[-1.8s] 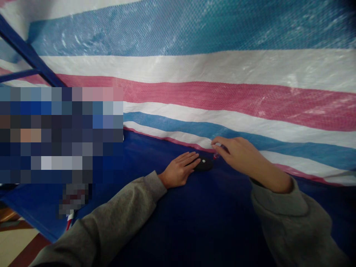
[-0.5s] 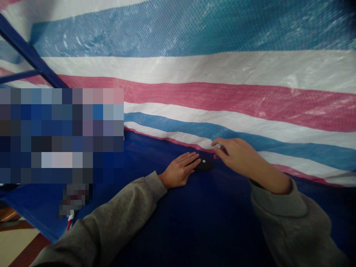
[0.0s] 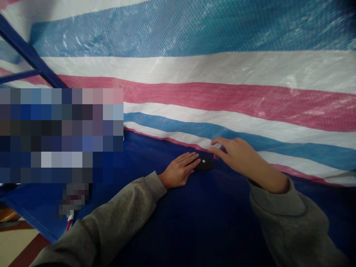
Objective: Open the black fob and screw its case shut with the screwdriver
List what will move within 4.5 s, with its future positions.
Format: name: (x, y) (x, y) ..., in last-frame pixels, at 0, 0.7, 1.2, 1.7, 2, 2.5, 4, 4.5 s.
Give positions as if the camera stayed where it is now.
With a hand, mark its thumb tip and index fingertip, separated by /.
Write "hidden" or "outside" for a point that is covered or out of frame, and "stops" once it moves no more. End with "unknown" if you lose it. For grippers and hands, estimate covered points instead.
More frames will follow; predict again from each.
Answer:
right hand: (210, 147)/(211, 144) (217, 146)/(212, 147) (215, 145)/(213, 146) (212, 145)/(213, 147) (214, 150)/(215, 145) (218, 149)/(211, 146) (216, 148)/(212, 146) (216, 146)/(212, 145)

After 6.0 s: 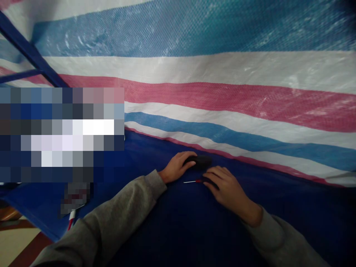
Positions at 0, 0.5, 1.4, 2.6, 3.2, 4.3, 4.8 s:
left hand: (195, 163)/(197, 156) (196, 164)/(199, 156) (193, 164)/(196, 162) (193, 164)/(196, 163) (193, 164)/(196, 163) (198, 174)/(200, 162) (198, 172)/(199, 160)
right hand: (206, 181)/(202, 176) (205, 174)/(204, 160) (205, 174)/(203, 160) (205, 174)/(203, 160) (205, 174)/(203, 160) (205, 174)/(203, 160) (207, 173)/(206, 157)

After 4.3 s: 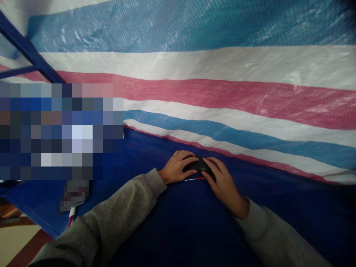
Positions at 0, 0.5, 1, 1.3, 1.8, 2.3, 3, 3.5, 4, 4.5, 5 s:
small red and blue screwdriver: (200, 179) (200, 179) (200, 179) (200, 179) (200, 180) (211, 150) (214, 153) (212, 154) (214, 153) stops
right hand: (205, 172)/(203, 159) (206, 171)/(206, 155) (207, 169)/(208, 156) (215, 163)/(211, 157) (214, 180)/(212, 180) (214, 141)/(215, 143) (216, 145)/(216, 149) (213, 148)/(214, 149) (216, 146)/(216, 148) (219, 147)/(218, 148) (221, 149)/(216, 149)

